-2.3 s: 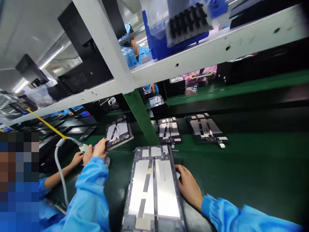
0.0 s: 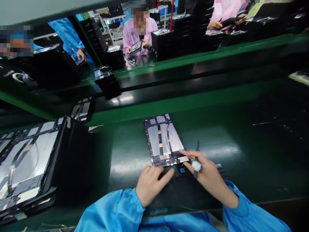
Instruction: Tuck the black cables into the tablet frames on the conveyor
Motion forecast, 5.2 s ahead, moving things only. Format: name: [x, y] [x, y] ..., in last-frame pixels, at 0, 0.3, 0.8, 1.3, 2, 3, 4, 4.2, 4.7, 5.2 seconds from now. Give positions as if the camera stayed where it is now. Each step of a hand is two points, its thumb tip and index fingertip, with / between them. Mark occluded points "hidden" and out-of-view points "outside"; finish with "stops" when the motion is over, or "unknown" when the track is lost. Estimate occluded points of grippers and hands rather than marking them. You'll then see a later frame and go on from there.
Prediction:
black tweezers with white wrap: [196, 165] [173, 169] [170, 165] [166, 166] [185, 168] [179, 172] [183, 172] [179, 150] [166, 146] [165, 146]
left hand: [163, 174]/[168, 167] [163, 168]/[164, 169] [159, 165]/[159, 168] [149, 175]/[161, 164] [152, 174]/[160, 165] [151, 174]/[157, 168] [165, 201]/[174, 197] [157, 184]/[163, 179] [152, 174]/[157, 170] [152, 174]/[157, 169]
right hand: [186, 162]/[182, 154] [168, 165]/[161, 164] [164, 166]/[161, 162] [165, 165]/[157, 159] [174, 164]/[167, 159] [168, 170]/[164, 170] [172, 176]/[177, 181] [167, 156]/[173, 158] [156, 153]/[162, 154] [157, 153]/[161, 154]

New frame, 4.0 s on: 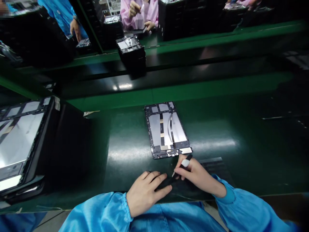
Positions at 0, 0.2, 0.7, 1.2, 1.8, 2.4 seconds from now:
black tweezers with white wrap: [185, 163] [183, 140] [168, 135] [167, 136] [181, 140] [182, 139]
left hand: [163, 190]/[172, 186] [156, 173]/[163, 169] [151, 164]/[156, 160] [151, 163]/[156, 159] [151, 161]/[159, 157] [152, 161]/[160, 155]
right hand: [173, 166]/[177, 171] [170, 146]/[175, 149] [157, 142]/[162, 144] [157, 143]/[162, 144] [171, 143]/[173, 148] [170, 142]/[173, 146]

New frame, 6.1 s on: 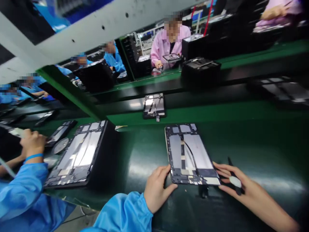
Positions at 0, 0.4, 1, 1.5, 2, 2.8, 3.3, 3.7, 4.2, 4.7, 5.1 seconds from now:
black tweezers with white wrap: hidden [204, 190] [197, 183] [191, 185] [193, 184] [209, 194] [213, 196] [209, 193] [210, 199] [216, 174] [194, 160]
left hand: [175, 187]/[172, 167] [185, 190]/[186, 187] [180, 181]/[180, 180] [174, 184]/[179, 179] [171, 184]/[180, 180] [173, 185]/[181, 180] [171, 187]/[179, 182] [173, 190]/[180, 185] [184, 218]/[194, 217] [181, 206]/[189, 204] [174, 186]/[178, 183]

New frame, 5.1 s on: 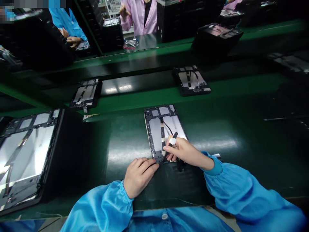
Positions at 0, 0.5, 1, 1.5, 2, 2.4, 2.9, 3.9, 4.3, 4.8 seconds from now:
open tablet frame with black cable: [165, 133] [165, 133] [165, 133] [165, 133] [165, 133] [165, 133] [165, 133] [108, 86] [94, 90] [94, 90]
open tablet frame with black cable: [191, 80] [191, 80] [191, 80] [191, 80] [191, 80] [191, 80] [191, 80] [191, 80] [152, 97] [163, 135]
black tweezers with white wrap: [172, 141] [172, 142] [172, 142] [186, 146] [185, 147] [186, 146] [185, 146] [171, 100] [176, 106] [199, 153]
left hand: [155, 169]/[159, 165] [154, 169]/[158, 165] [154, 169]/[159, 164] [152, 168]/[161, 163] [154, 168]/[161, 163] [154, 168]/[163, 162] [161, 167]/[167, 160] [122, 105]/[124, 97] [138, 112]/[139, 106] [153, 166]/[149, 149]
right hand: [162, 148]/[166, 148] [162, 149]/[166, 149] [162, 149]/[166, 150] [175, 148]/[177, 153] [174, 149]/[177, 153] [174, 148]/[177, 153] [173, 148]/[177, 153] [168, 100]/[169, 93] [169, 104]/[172, 98] [187, 154]/[186, 138]

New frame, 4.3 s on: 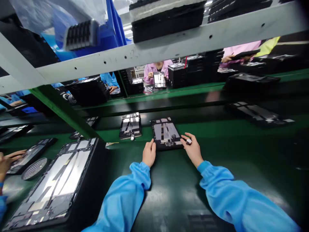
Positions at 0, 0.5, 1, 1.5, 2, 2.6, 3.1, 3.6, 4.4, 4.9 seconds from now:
open tablet frame with black cable: [166, 133] [176, 170] stops
black tweezers with white wrap: [188, 141] [219, 200] [187, 204] [185, 204] [184, 204] [198, 210] [203, 209] [207, 214] [205, 195] [180, 176]
left hand: [154, 143]/[154, 139] [166, 207]/[163, 185] [171, 203]/[173, 200] [169, 204]/[171, 203] [163, 208]/[173, 202] [165, 207]/[172, 201] [163, 208]/[171, 203] [169, 225]/[177, 218] outside [165, 209]/[170, 206]
right hand: [182, 139]/[184, 134] [205, 198]/[202, 178] [177, 197]/[170, 189] [179, 198]/[170, 189] [178, 197]/[169, 187] [183, 203]/[182, 205] [187, 202]/[183, 201] [188, 211]/[187, 211] [190, 199]/[195, 207] [169, 183]/[175, 186]

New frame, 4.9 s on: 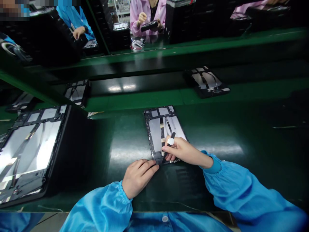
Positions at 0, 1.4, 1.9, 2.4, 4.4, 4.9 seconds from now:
open tablet frame with black cable: [207, 81] [207, 81] [207, 81] [207, 81] [173, 141] [172, 139]
black tweezers with white wrap: [170, 141] [183, 147] [184, 146] [194, 142] hidden hidden
left hand: [154, 169]/[159, 166] [153, 168]/[160, 164] [153, 167]/[162, 162] [154, 167]/[164, 161] [167, 174]/[168, 165] [165, 169]/[168, 164]
right hand: [159, 149]/[164, 150] [172, 149]/[175, 154] [173, 148]/[175, 155] [180, 141]/[182, 146] unknown

